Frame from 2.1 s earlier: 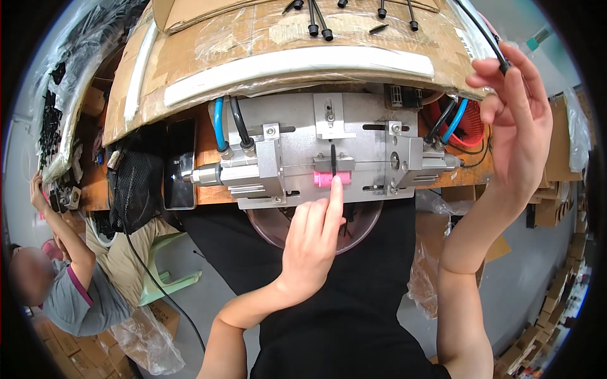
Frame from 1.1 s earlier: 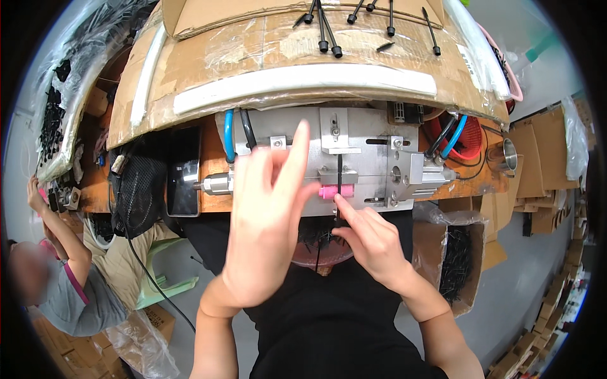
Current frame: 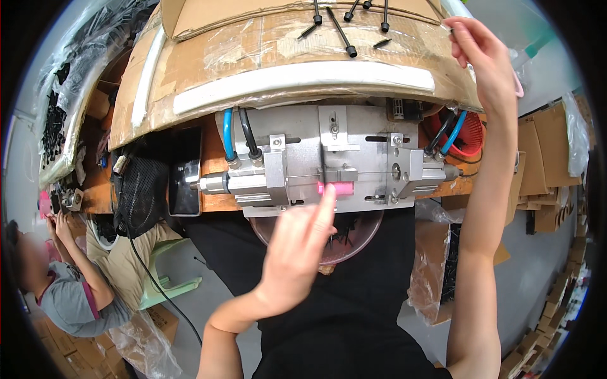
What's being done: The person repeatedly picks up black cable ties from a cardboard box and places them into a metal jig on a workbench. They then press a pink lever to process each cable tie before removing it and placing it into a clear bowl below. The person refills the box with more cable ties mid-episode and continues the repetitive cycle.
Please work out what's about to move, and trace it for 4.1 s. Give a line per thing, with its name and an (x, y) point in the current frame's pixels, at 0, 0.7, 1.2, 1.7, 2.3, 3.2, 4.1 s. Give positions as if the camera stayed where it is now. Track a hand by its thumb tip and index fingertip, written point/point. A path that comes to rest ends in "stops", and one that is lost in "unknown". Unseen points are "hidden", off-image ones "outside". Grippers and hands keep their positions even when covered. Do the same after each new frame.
black cable tie: (439, 16) (374, 183) (348, 180) hidden hidden hidden hidden
black cable tie: (340, 31) (340, 31) (338, 48) (343, 176) hidden hidden hidden
black cable tie: (316, 8) (316, 8) (316, 8) (316, 8) outside hidden hidden
black cable tie: (385, 13) (385, 13) (385, 13) (385, 13) outside (387, 192) hidden
black cable tie: (355, 7) (355, 7) (355, 7) (355, 7) (355, 7) (355, 7) (326, 152)
left hand: (322, 231)/(334, 188) (356, 153)/(379, 89) (329, 104)/(333, 87) (336, 228)/(346, 186) (310, 9)/outside (321, 186)/(353, 136) (315, 219)/(325, 166)
right hand: (455, 29)/(445, 24) (369, 228)/(373, 196) (349, 226)/(345, 192) (409, 216)/(416, 192) (403, 25)/(401, 20) (375, 223)/(390, 189) outside

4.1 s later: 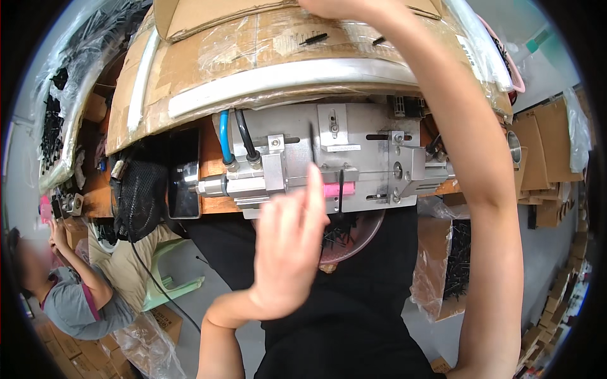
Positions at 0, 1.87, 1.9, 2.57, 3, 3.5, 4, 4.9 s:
left hand: (309, 221)/(314, 169) (335, 262)/(332, 249) (340, 264)/(335, 256) (324, 224)/(322, 211) (344, 267)/(339, 261) unknown
right hand: outside (388, 53)/(383, 42) (381, 37)/(377, 29) (502, 37)/(505, 33) (495, 41)/(496, 42) unknown

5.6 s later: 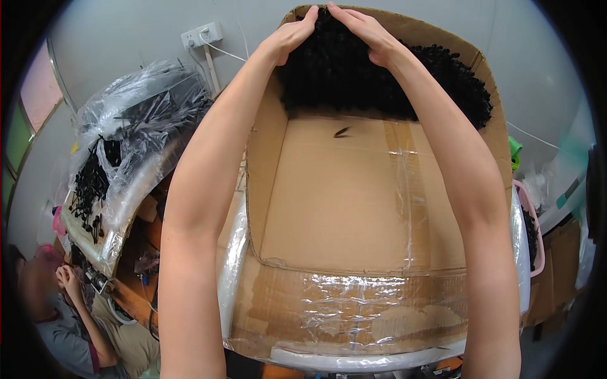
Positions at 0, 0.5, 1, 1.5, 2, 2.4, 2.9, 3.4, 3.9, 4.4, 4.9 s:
bunch of black cable ties: (327, 52) (343, 51) (386, 63) (443, 177) (433, 244) (425, 250) (414, 256) stops
handful of black plastic scraps: hidden hidden hidden hidden hidden hidden hidden hidden (383, 136) (405, 123) (388, 119)
left hand: (312, 14)/(305, 26) outside outside (470, 192)/(429, 143) (457, 246)/(426, 210) (443, 252)/(402, 206) (453, 263)/(436, 198) (409, 354)/(443, 322) outside outside outside
right hand: (330, 3)/(327, 16) (342, 11)/outside (390, 29)/outside (443, 218)/(480, 160) (447, 270)/(466, 218) (448, 271)/(451, 222) (480, 261)/(481, 217) (504, 225)/(477, 185) (376, 126)/(384, 120) (396, 113)/(396, 109) (375, 125)/(374, 114)

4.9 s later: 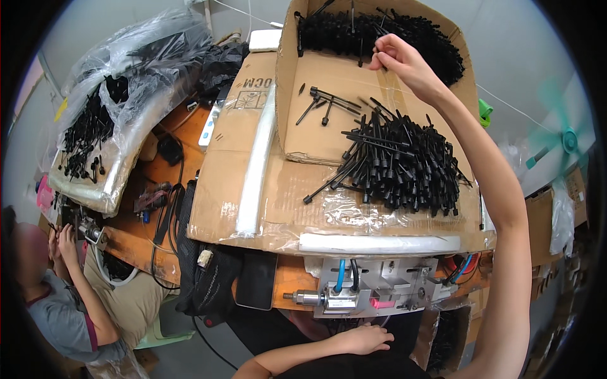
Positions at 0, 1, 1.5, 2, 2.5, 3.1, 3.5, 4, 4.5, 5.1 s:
handful of black plastic scraps: (381, 59) (298, 118) (295, 126) (290, 120) (298, 80) (524, 145) hidden hidden hidden hidden
left hand: (387, 349)/(389, 340) (386, 343)/(389, 333) (387, 341)/(390, 331) (386, 341)/(389, 332) (386, 340)/(385, 333) (377, 346)/(376, 338) (366, 342)/(363, 335) (371, 341)/(368, 333) (398, 356)/(402, 344) (421, 177)/(427, 152)
right hand: (372, 62)/(371, 55) (305, 115)/(293, 112) (302, 114)/(293, 114) (297, 117)/(287, 111) (303, 84)/(304, 75) (521, 133)/(516, 144) (509, 168)/(507, 172) (485, 167)/(491, 158) (485, 206)/(488, 216) (440, 319)/(437, 318)

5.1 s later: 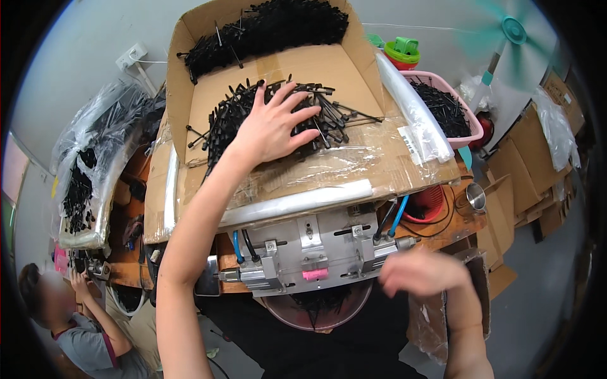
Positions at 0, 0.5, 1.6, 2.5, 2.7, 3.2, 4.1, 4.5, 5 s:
black cable tie: hidden hidden (323, 115) (279, 245) (318, 264) (322, 259) hidden hidden hidden
black cable tie: hidden hidden hidden (368, 85) (391, 91) (459, 164) (323, 264) hidden hidden
black cable tie: hidden hidden hidden (203, 184) (203, 184) (203, 184) (203, 184) (206, 181) (203, 221)
left hand: (314, 134)/(316, 107) (329, 125)/(328, 109) (319, 106)/(310, 103) (291, 282)/(274, 246) (326, 303)/(321, 275) (327, 295)/(323, 267) (272, 288)/(263, 257) (202, 204)/(204, 196) (205, 251)/(204, 240)
right hand: (388, 282)/(385, 280) (327, 326)/(327, 321) (399, 253)/(401, 248) (382, 89)/(380, 83) (426, 92)/(409, 92) (470, 212)/(468, 185) (324, 297)/(320, 271) (355, 169)/(350, 163) (286, 152)/(289, 153)

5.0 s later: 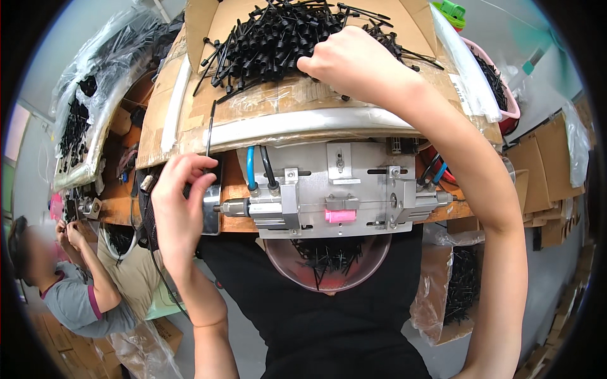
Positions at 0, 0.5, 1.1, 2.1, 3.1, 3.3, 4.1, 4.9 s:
black cable tie: (210, 135) (320, 203) (340, 204) hidden hidden hidden hidden hidden
black cable tie: hidden hidden hidden (348, 81) (339, 205) (344, 221) hidden hidden
black cable tie: hidden (379, 82) (379, 82) (386, 85) (414, 218) (358, 214) hidden hidden
left hand: (207, 177)/(207, 163) (325, 259)/(325, 215) (335, 250)/(341, 214) (336, 110)/(339, 98) (333, 250)/(341, 212) (322, 253)/(313, 211) (360, 84)/(372, 64) (350, 84)/(354, 71)
right hand: (324, 69)/(327, 70) outside (403, 221)/(417, 192) (391, 93)/(382, 88) (400, 236)/(414, 209) (350, 251)/(357, 219) (430, 88)/(431, 79) (409, 91)/(415, 83)

